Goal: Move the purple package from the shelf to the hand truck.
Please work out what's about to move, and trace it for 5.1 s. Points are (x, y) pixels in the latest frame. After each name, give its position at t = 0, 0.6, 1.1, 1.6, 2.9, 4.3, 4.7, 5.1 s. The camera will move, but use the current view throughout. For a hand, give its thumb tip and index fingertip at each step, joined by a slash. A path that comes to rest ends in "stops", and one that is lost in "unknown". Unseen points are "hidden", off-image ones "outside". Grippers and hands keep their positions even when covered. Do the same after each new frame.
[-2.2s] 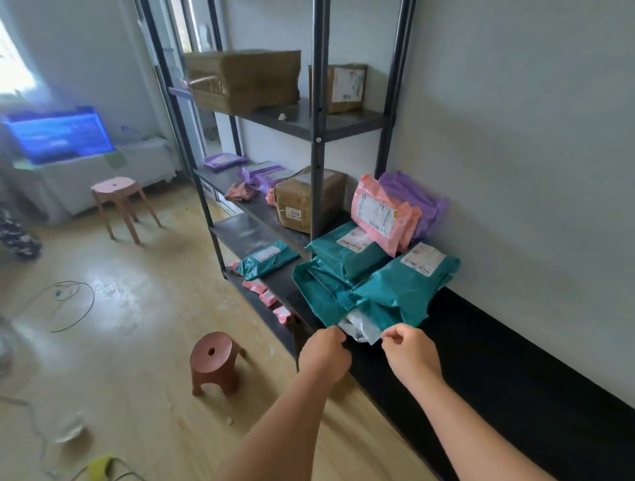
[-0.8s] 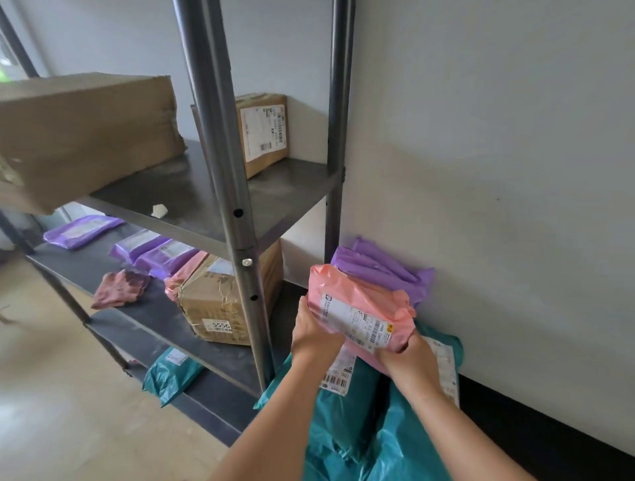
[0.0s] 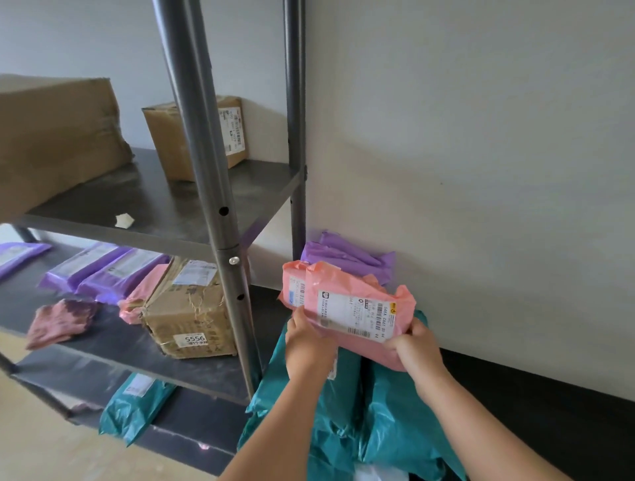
pink package with white label: (357, 315) (501, 389) outside outside outside outside outside outside
left hand: (321, 336)/(307, 310) (452, 365)/(427, 361) outside outside outside outside outside outside
right hand: (386, 344)/(387, 322) (542, 422)/(544, 398) outside outside outside outside outside outside

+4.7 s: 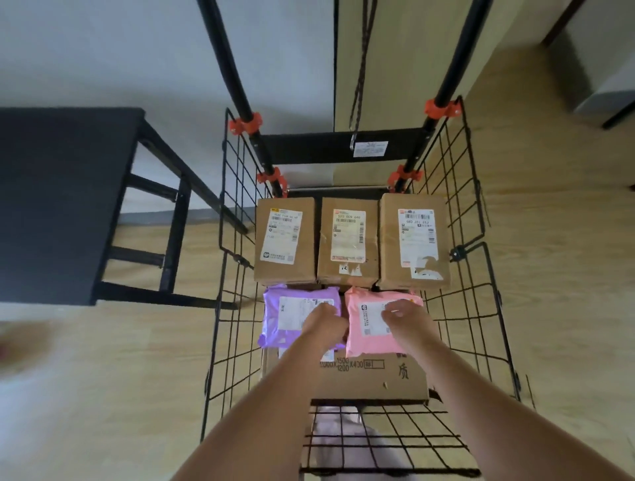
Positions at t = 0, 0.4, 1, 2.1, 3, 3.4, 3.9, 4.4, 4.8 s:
left hand: (337, 324)/(335, 315) (263, 326)/(267, 311) (61, 404)/(78, 386) outside outside outside outside outside outside
right hand: (386, 312)/(382, 308) (318, 312)/(313, 318) (112, 369)/(106, 381) outside outside outside outside outside outside

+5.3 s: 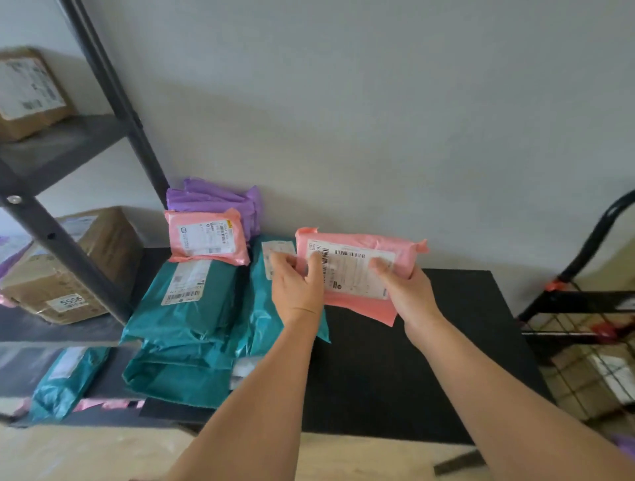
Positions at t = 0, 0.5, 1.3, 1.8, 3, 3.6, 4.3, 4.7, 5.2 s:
pink package with white label: (357, 273) (517, 346) outside outside outside outside outside stops
left hand: (311, 254)/(297, 265) (476, 300)/(464, 329) outside outside outside outside outside outside outside
right hand: (372, 256)/(380, 259) (576, 330)/(568, 339) outside outside outside outside outside outside outside

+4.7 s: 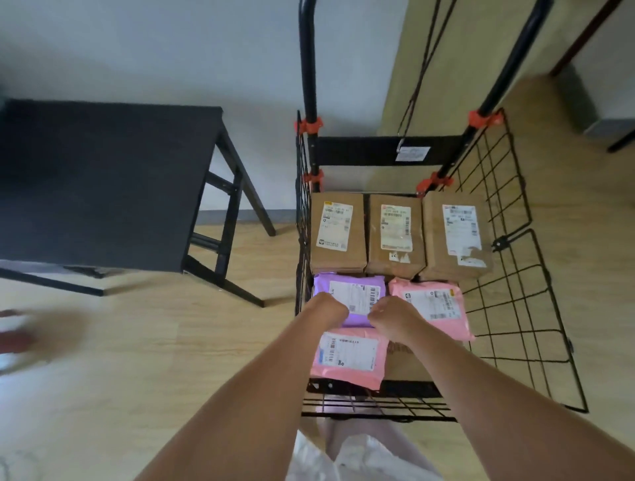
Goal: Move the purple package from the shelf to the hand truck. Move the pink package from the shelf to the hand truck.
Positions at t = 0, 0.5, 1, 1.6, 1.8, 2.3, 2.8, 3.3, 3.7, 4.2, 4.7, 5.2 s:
left hand: (338, 313)/(336, 317) (260, 304)/(260, 303) (111, 402)/(121, 385) outside outside outside outside outside outside outside outside outside
right hand: (377, 317)/(378, 325) (314, 277)/(307, 292) (157, 360)/(159, 358) (4, 392)/(14, 380) outside outside outside outside outside outside outside outside

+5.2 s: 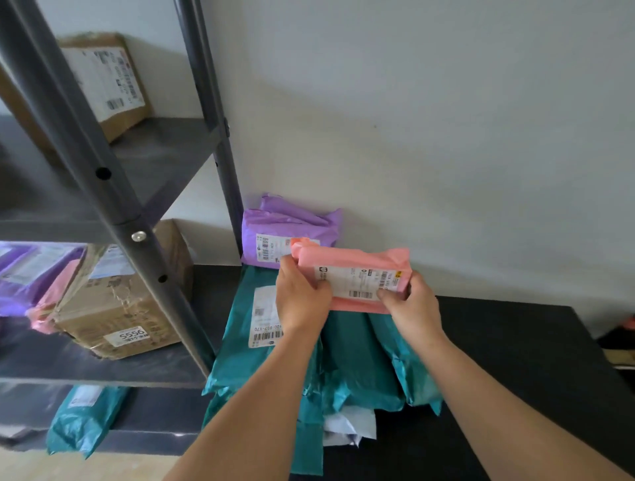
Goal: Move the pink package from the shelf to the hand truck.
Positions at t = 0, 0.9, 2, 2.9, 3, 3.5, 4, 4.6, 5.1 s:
pink package with white label: (352, 278) outside outside outside outside outside outside outside outside
left hand: (317, 284)/(302, 269) outside outside outside outside outside outside outside outside
right hand: (379, 290)/(388, 279) outside outside outside outside outside outside outside outside

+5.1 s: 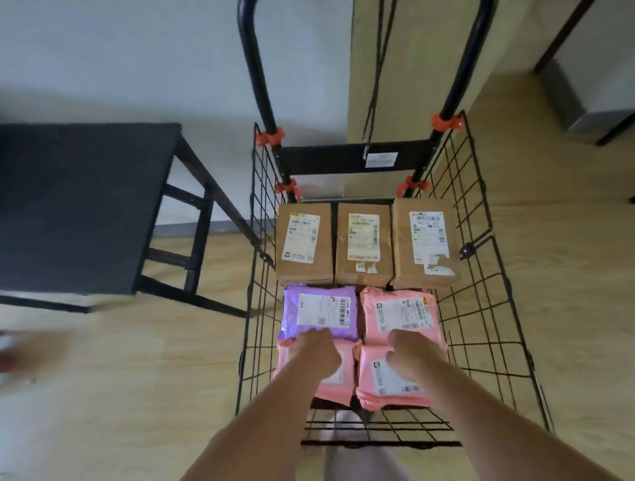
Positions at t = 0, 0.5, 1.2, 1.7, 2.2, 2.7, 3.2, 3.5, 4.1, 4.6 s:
left hand: (326, 349)/(326, 338) (233, 339)/(238, 317) (0, 476)/(18, 439) outside outside outside outside outside outside outside
right hand: (391, 351)/(392, 346) (273, 329)/(276, 321) (31, 442)/(45, 434) outside outside outside outside outside outside outside

